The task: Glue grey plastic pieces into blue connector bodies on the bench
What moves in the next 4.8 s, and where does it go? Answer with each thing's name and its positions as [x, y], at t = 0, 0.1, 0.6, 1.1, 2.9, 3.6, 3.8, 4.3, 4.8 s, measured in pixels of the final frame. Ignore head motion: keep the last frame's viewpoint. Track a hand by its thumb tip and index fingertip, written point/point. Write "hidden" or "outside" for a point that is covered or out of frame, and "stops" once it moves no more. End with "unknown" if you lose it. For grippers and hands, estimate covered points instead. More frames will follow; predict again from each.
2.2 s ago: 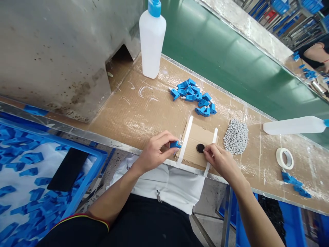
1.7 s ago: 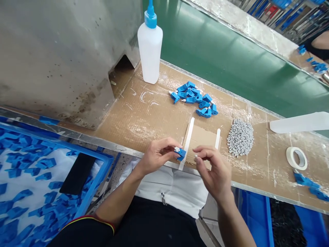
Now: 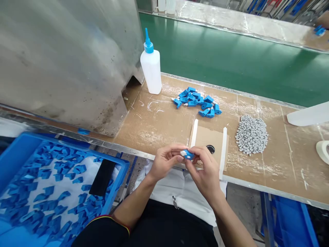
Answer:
blue connector body: [188, 154] [188, 155] [189, 156] [195, 158] hidden hidden hidden hidden hidden
blue connector body: hidden hidden hidden hidden [176, 134] [174, 137] [181, 141] [179, 143] [179, 144]
left hand: [185, 158]/[187, 150] [190, 165]/[190, 150] [185, 156]/[188, 149] [192, 160]/[194, 153] [182, 136]/[178, 129] [182, 136]/[179, 137] [185, 136]/[183, 141] [183, 140]/[178, 142] [182, 142]/[179, 142]
right hand: [188, 156]/[186, 152] [191, 157]/[187, 153] [193, 156]/[187, 151] [200, 160]/[193, 156] unknown

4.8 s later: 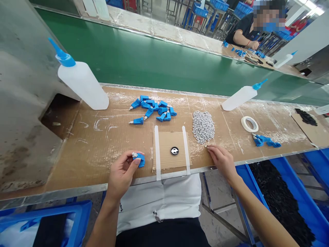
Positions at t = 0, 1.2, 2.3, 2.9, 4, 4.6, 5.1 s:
blue connector body: [139, 160] [139, 160] [139, 160] [139, 159] [136, 159] [137, 158] [141, 170]
small grey plastic piece: [207, 146] [200, 145] [203, 154] [193, 151] [176, 153] [180, 149] [171, 169]
left hand: [141, 156]/[140, 156] [140, 158]/[141, 157] [141, 158]/[142, 157] [141, 158]/[142, 158] [140, 160]/[141, 159] [140, 160]/[142, 159] [141, 172]/[145, 165]
right hand: [210, 150]/[205, 150] [203, 146]/[197, 148] [202, 152]/[206, 157] [192, 149]/[196, 154] [177, 151]/[179, 154] [179, 148]/[184, 151] [170, 163]/[172, 168]

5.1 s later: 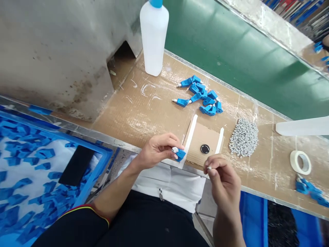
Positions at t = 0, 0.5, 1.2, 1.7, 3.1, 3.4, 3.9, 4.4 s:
blue connector body: [181, 102] [181, 102] [181, 102] [181, 102] [187, 143] [182, 142] [182, 143] [180, 140]
small grey plastic piece: [209, 169] [182, 154] [180, 154] [184, 154] hidden hidden hidden hidden
small grey plastic piece: hidden hidden hidden hidden hidden hidden [247, 157] [220, 155]
left hand: [181, 156]/[183, 151] [181, 157]/[180, 151] [182, 158]/[179, 155] [190, 161]/[190, 146] [193, 145]/[185, 138] [186, 145]/[182, 139] [184, 144]/[184, 139] [182, 142]/[184, 138]
right hand: [210, 162]/[209, 168] [184, 152]/[182, 159] [181, 152]/[181, 158] [185, 156]/[183, 153] [244, 155]/[240, 158] [247, 158]/[240, 159] [248, 158]/[248, 162] [224, 156]/[222, 160]

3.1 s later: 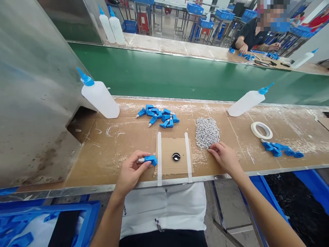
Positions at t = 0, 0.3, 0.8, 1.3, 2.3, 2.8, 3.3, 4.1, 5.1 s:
blue connector body: [150, 160] [146, 161] [147, 162] [143, 161] [137, 160] [138, 161] [137, 162] [141, 166] [138, 170]
small grey plastic piece: hidden hidden [213, 148] [190, 156] [179, 157] [178, 158] [177, 158] [182, 162] [145, 168]
left hand: [152, 160]/[149, 156] [147, 163]/[147, 158] [147, 162]/[148, 158] [145, 161]/[147, 157] [141, 160]/[140, 158] [142, 161]/[143, 157] [143, 162]/[143, 159] [146, 167]/[148, 162] [143, 171]/[143, 167]
right hand: [208, 147]/[209, 151] [213, 149]/[211, 152] [214, 148]/[216, 151] [192, 155]/[194, 160] [181, 156]/[182, 160] [179, 156]/[181, 160] [178, 156]/[181, 160] [184, 160]/[187, 165] [145, 166]/[148, 171]

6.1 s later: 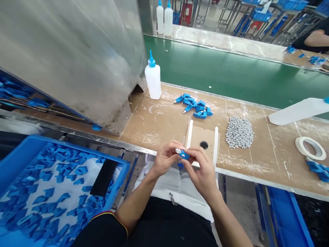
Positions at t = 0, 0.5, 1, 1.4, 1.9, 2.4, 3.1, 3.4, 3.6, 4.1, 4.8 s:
blue connector body: [182, 155] [184, 172] hidden hidden hidden hidden hidden hidden hidden hidden hidden
blue connector body: [188, 108] [188, 108] [188, 107] [179, 129] [181, 139] [183, 140] stops
small grey plastic piece: hidden hidden hidden hidden [235, 146] [231, 152] [211, 145] [207, 146] [206, 146] [206, 146] [216, 147]
left hand: [182, 158]/[183, 152] [189, 180]/[187, 162] [190, 109]/[190, 107] [185, 127]/[182, 126] [184, 137]/[181, 134] [185, 137]/[186, 136] [184, 138]/[186, 136] stops
right hand: [184, 158]/[183, 154] [189, 179]/[182, 175] unknown

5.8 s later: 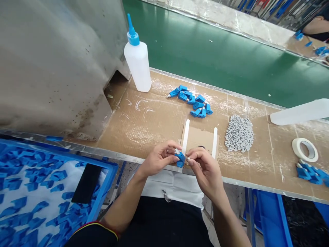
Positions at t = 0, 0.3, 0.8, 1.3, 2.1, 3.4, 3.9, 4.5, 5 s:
blue connector body: hidden hidden hidden hidden [196, 112] [179, 119] stops
bunch of blue connector bodies: hidden hidden [147, 42] [147, 42] [147, 42] [164, 52] [177, 92] [181, 95] hidden
blue connector body: hidden hidden hidden hidden hidden hidden [189, 47] [214, 66] [216, 94]
blue connector body: hidden hidden hidden hidden hidden hidden [201, 72] [207, 76] [210, 96]
left hand: [181, 158]/[182, 153] [181, 159]/[179, 154] [181, 159]/[179, 156] [183, 161]/[184, 157] [199, 113]/[196, 114] [173, 45]/[165, 43] [189, 75]/[185, 73] [213, 78]/[211, 75] [209, 100]/[213, 98]
right hand: [190, 159]/[189, 164] [184, 155]/[183, 160] [183, 155]/[182, 160] [183, 160]/[184, 156] unknown

